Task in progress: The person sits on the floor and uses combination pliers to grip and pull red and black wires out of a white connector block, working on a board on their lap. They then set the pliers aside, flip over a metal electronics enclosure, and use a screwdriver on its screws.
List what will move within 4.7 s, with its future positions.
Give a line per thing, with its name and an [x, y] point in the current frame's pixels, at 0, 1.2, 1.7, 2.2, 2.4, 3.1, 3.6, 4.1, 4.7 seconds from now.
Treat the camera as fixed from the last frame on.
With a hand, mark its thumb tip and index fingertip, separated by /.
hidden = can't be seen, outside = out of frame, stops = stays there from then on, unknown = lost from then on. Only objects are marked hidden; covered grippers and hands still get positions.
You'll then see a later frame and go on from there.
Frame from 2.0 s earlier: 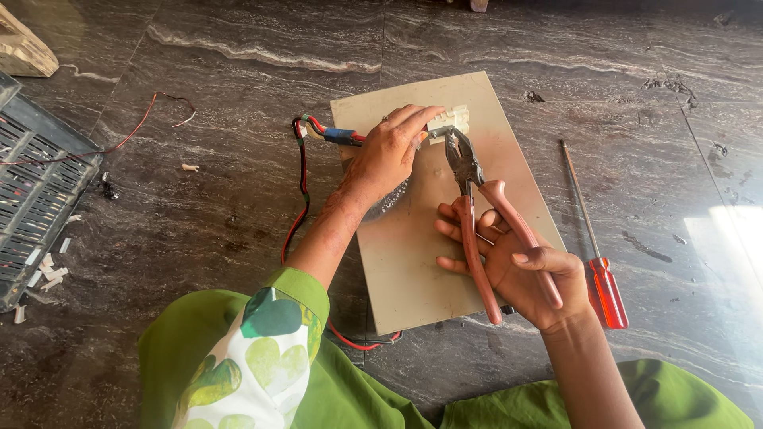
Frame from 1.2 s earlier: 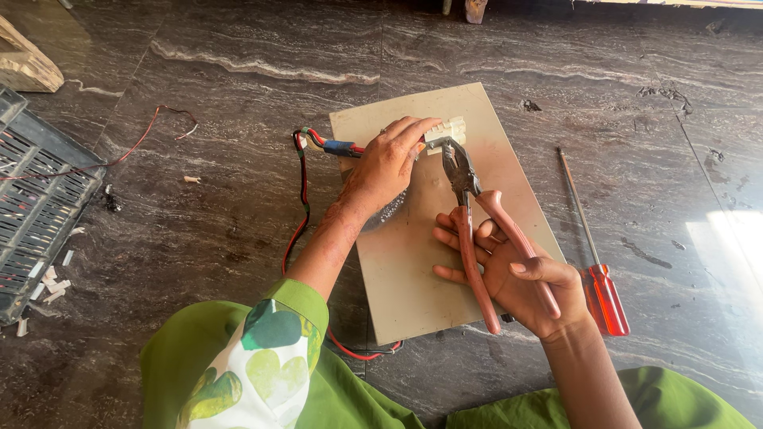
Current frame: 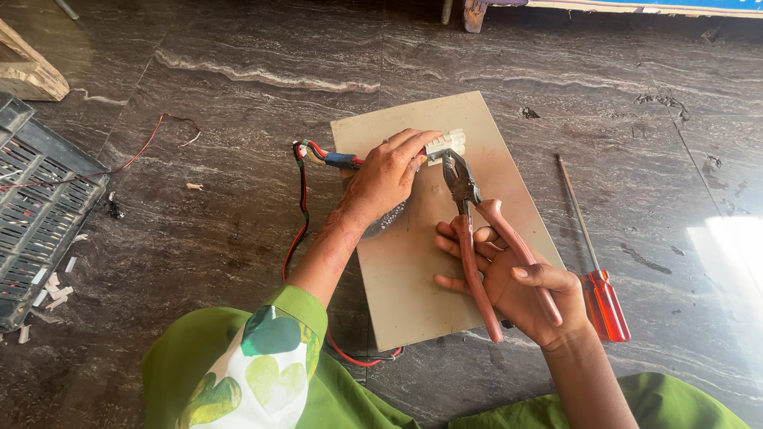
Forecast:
pink-handled combination pliers: [469, 199] [475, 204] [480, 203] [493, 204] [503, 201] [490, 204] [477, 205] [504, 200] [530, 204]
white connector block with red and black wires: [445, 144] [455, 140] [457, 130] [458, 125] [459, 127] [463, 130] [456, 138] [472, 136] [496, 136]
left hand: [420, 157]/[440, 132] [420, 156]/[451, 124] [414, 152]/[448, 111] [420, 152]/[448, 109] [423, 153]/[448, 112] [424, 155]/[451, 115] [414, 160]/[448, 119] [429, 157]/[463, 118] [448, 157]/[489, 117]
right hand: [521, 275]/[477, 231] [487, 268]/[460, 228] [481, 276]/[466, 244] [515, 278]/[522, 199] [524, 272]/[530, 190] [506, 289]/[487, 234] [515, 275]/[473, 226] [567, 259]/[510, 209] [587, 276]/[530, 218]

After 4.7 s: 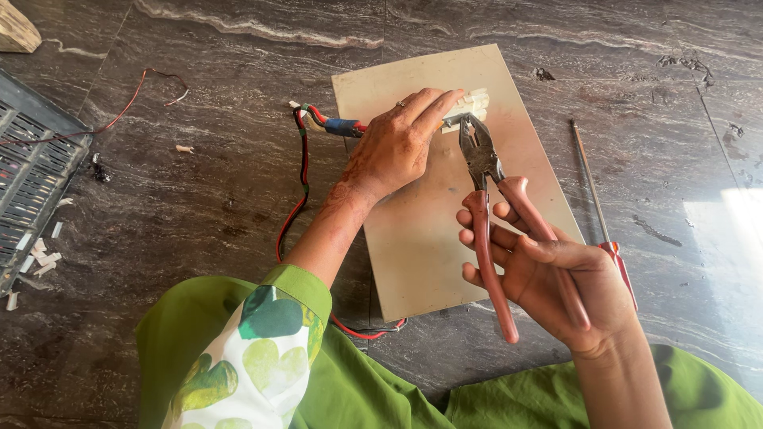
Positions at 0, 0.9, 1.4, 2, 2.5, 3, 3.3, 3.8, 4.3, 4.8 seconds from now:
pink-handled combination pliers: [488, 175] [492, 185] [497, 186] [482, 188] [487, 188] [483, 189] [480, 185] [478, 183] [480, 190] [490, 192]
white connector block with red and black wires: [467, 107] [473, 120] [473, 123] [467, 120] [458, 117] [464, 117] stops
left hand: [421, 127]/[460, 88] [429, 134]/[465, 103] [431, 134]/[466, 108] [423, 129]/[462, 102] [417, 131]/[452, 100] stops
right hand: [529, 244]/[491, 189] [537, 258]/[491, 197] [547, 263]/[500, 200] [499, 264]/[480, 215] [503, 261]/[484, 192] [506, 253]/[481, 220] [528, 244]/[485, 194] [522, 244]/[486, 208] [487, 262]/[471, 217] [482, 257]/[480, 220]

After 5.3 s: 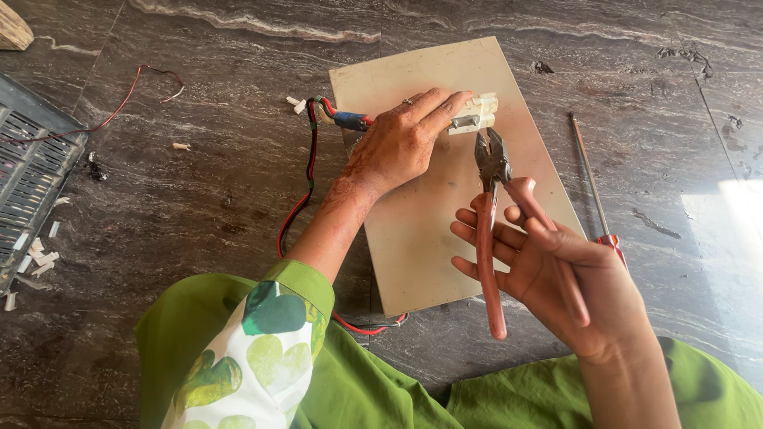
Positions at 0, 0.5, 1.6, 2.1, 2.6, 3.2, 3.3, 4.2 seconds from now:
pink-handled combination pliers: [497, 180] [490, 184] [494, 184] [481, 188] [469, 183] [473, 189] [476, 190] [479, 192]
white connector block with red and black wires: [475, 112] [471, 113] [477, 111] [472, 113] [471, 113] [471, 109] [472, 110] [478, 127]
left hand: [426, 127]/[466, 88] [425, 130]/[462, 93] [429, 129]/[468, 94] [424, 128]/[463, 92] [426, 129]/[461, 93] [419, 134]/[459, 93] [425, 130]/[464, 92] [447, 133]/[439, 132]
right hand: [535, 218]/[500, 184] [541, 262]/[492, 193] [495, 274]/[489, 229] [536, 264]/[492, 213] [520, 269]/[487, 229] [481, 278]/[464, 225] [490, 269]/[474, 225] [524, 271]/[475, 199]

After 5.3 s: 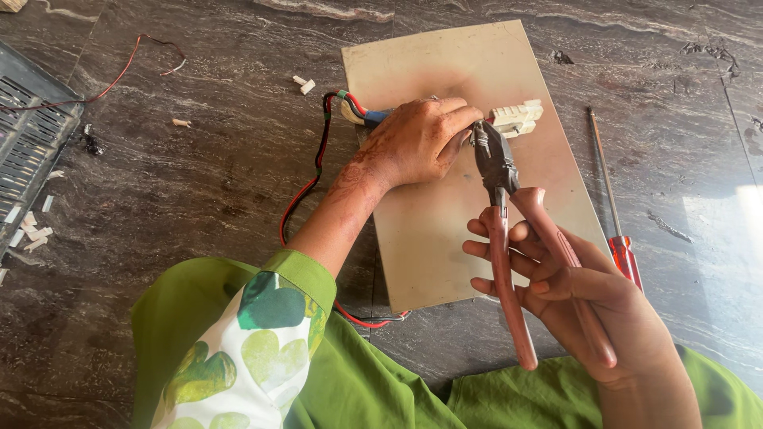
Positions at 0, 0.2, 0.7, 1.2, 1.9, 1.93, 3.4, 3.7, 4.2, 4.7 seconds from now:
pink-handled combination pliers: [504, 189] [500, 184] [500, 189] [529, 179] [505, 199] [504, 198] [506, 194] [506, 192] [510, 182] [515, 179]
white connector block with red and black wires: [514, 118] [515, 118] [514, 118] [522, 103] [505, 122] [505, 123] [504, 118] [504, 118] [506, 112] [511, 94]
left hand: [459, 136]/[479, 119] [459, 136]/[480, 118] [450, 134]/[476, 116] [458, 125]/[479, 106] [465, 138]/[467, 117] [468, 137]/[467, 117] [469, 133]/[466, 115] [470, 135]/[467, 119] [469, 132]/[469, 111] [476, 120]/[469, 101]
right hand: [549, 290]/[498, 207] [548, 285]/[495, 206] [526, 288]/[494, 211] [531, 289]/[512, 215] [535, 299]/[494, 216] [534, 299]/[494, 217] [537, 287]/[500, 214] [550, 274]/[504, 221] [579, 277]/[537, 229] [579, 278]/[539, 219]

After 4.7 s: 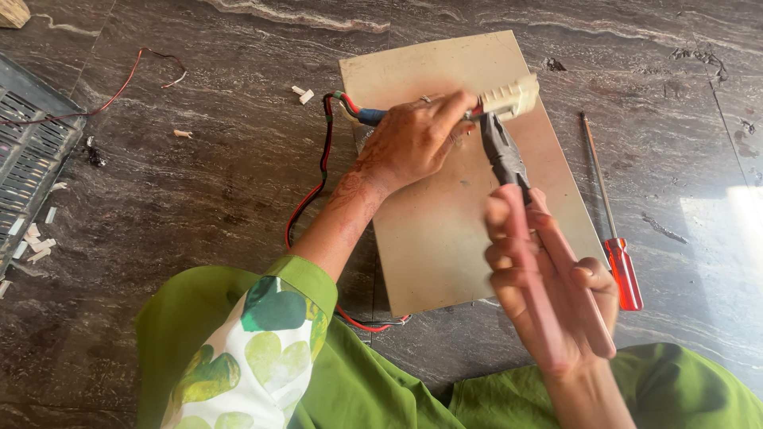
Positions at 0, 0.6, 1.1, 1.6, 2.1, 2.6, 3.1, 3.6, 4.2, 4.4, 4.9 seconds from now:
pink-handled combination pliers: [515, 181] [487, 193] [498, 187] [521, 181] [483, 191] [492, 186] [501, 190] [491, 186] [487, 191] [500, 190] [499, 190]
white connector block with red and black wires: [508, 99] [497, 113] [502, 115] [505, 101] [495, 103] [498, 106] [502, 107] [500, 107] [501, 112] [501, 103] [501, 106]
left hand: [475, 124]/[467, 107] [461, 126]/[463, 110] [461, 133]/[464, 114] [461, 122]/[462, 105] [451, 124]/[458, 105] [454, 129]/[461, 107] [462, 127]/[465, 108] [460, 130]/[464, 109] [452, 129]/[461, 110] stops
right hand: [581, 277]/[540, 220] [533, 296]/[477, 225] [554, 281]/[496, 224] [572, 220]/[548, 203] [530, 306]/[471, 231] [552, 297]/[481, 217] [542, 280]/[489, 225] [535, 278]/[483, 218] [508, 280]/[466, 217] [540, 284]/[497, 210] [521, 289]/[481, 210]

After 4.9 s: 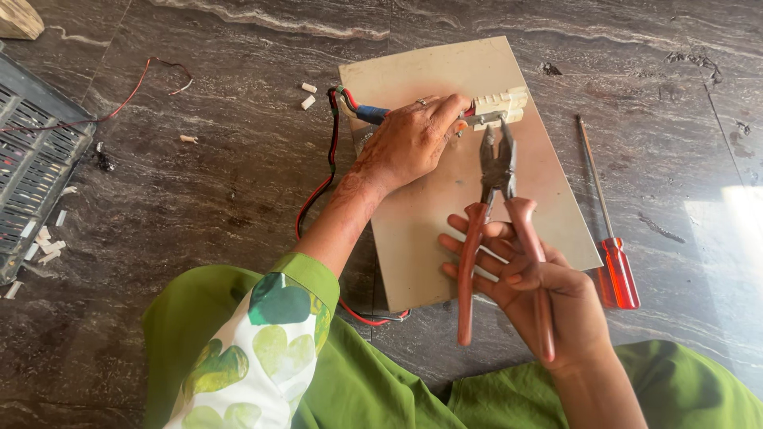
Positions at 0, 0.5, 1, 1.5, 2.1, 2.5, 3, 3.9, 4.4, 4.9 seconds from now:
pink-handled combination pliers: [498, 187] [506, 188] [515, 190] [521, 189] [511, 189] [500, 189] [497, 188] [511, 198] [615, 239] [577, 191]
white connector block with red and black wires: [500, 106] [500, 112] [502, 114] [503, 105] [490, 118] [492, 117] [496, 117] [502, 120] [484, 104] [480, 105]
right hand: [521, 282]/[481, 207] [531, 277]/[489, 219] [540, 276]/[500, 224] [543, 230]/[552, 240] [531, 284]/[481, 208] [533, 297]/[475, 210] [536, 296]/[485, 223] [524, 229]/[521, 207] [546, 278]/[520, 239] [548, 281]/[527, 214]

